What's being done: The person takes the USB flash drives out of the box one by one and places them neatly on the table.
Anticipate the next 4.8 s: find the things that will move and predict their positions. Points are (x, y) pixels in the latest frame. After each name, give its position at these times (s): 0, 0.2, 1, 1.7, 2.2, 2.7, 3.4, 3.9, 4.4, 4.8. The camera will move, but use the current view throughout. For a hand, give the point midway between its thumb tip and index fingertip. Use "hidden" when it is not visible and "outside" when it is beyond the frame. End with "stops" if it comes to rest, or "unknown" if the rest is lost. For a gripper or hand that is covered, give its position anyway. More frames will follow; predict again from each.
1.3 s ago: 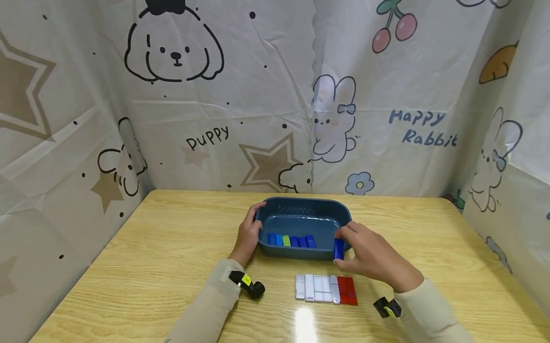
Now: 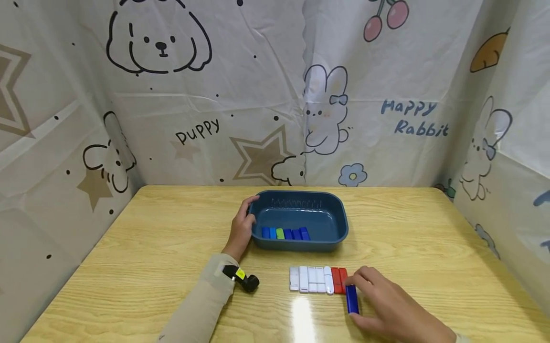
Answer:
dark blue USB flash drive: (352, 299) (352, 304) (351, 312) (351, 309) (351, 308) (350, 304) (351, 310) stops
right hand: (337, 296) (337, 301) (335, 307) (337, 305) (338, 305) (331, 299) (310, 237) (292, 224) stops

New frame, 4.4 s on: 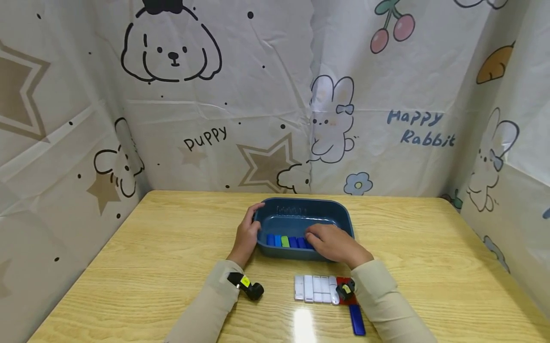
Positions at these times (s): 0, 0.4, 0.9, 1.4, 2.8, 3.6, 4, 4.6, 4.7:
dark blue USB flash drive: (308, 244) (308, 244) (308, 244) (309, 243) (315, 230) (331, 253) (341, 283) (343, 305) (343, 307)
right hand: (298, 233) (299, 234) (301, 239) (302, 239) (305, 228) (319, 259) (329, 285) (329, 301) (330, 303)

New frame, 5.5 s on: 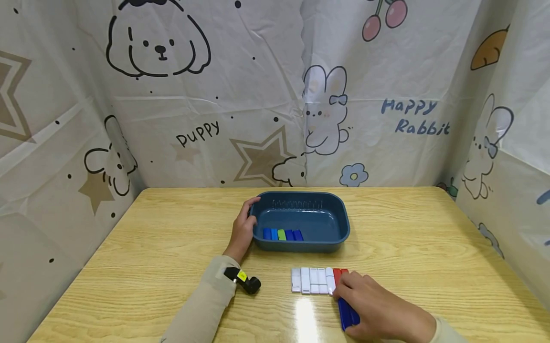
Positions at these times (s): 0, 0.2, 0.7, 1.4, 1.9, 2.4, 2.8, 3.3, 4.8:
right hand: (331, 310) (330, 311) (332, 310) (329, 301) (313, 252) (297, 228) (290, 227) (291, 231) (291, 236)

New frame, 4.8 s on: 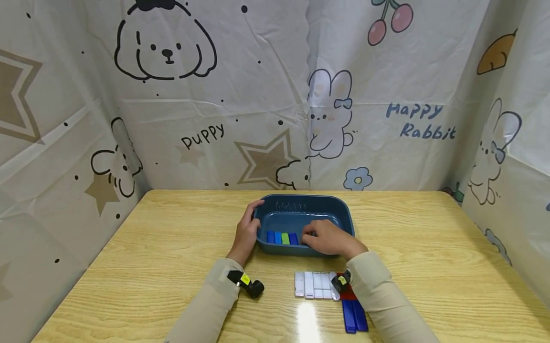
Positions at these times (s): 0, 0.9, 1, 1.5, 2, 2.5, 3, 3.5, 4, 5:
dark blue USB flash drive: (303, 240) (306, 232) (307, 230) (310, 224) (316, 218) (327, 220) (334, 236) (338, 282) (338, 309) (337, 322)
right hand: (295, 239) (296, 225) (296, 223) (299, 218) (306, 211) (315, 219) (322, 233) (325, 274) (325, 297) (324, 307)

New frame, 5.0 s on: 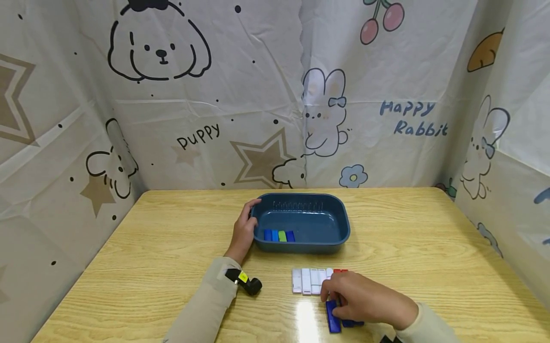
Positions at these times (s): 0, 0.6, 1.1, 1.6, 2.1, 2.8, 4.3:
right hand: (320, 302) (322, 313) (323, 316) (325, 312) (326, 312) (315, 294) (279, 232)

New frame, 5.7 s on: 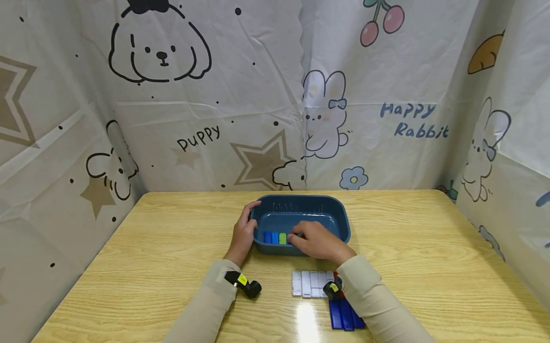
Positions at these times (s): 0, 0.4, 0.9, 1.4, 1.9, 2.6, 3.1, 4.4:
dark blue USB flash drive: (290, 240) (290, 240) (293, 239) (294, 238) (294, 239) (295, 238) (295, 235) (321, 266)
right hand: (283, 238) (285, 236) (287, 235) (288, 234) (288, 235) (287, 234) (290, 227) (314, 254)

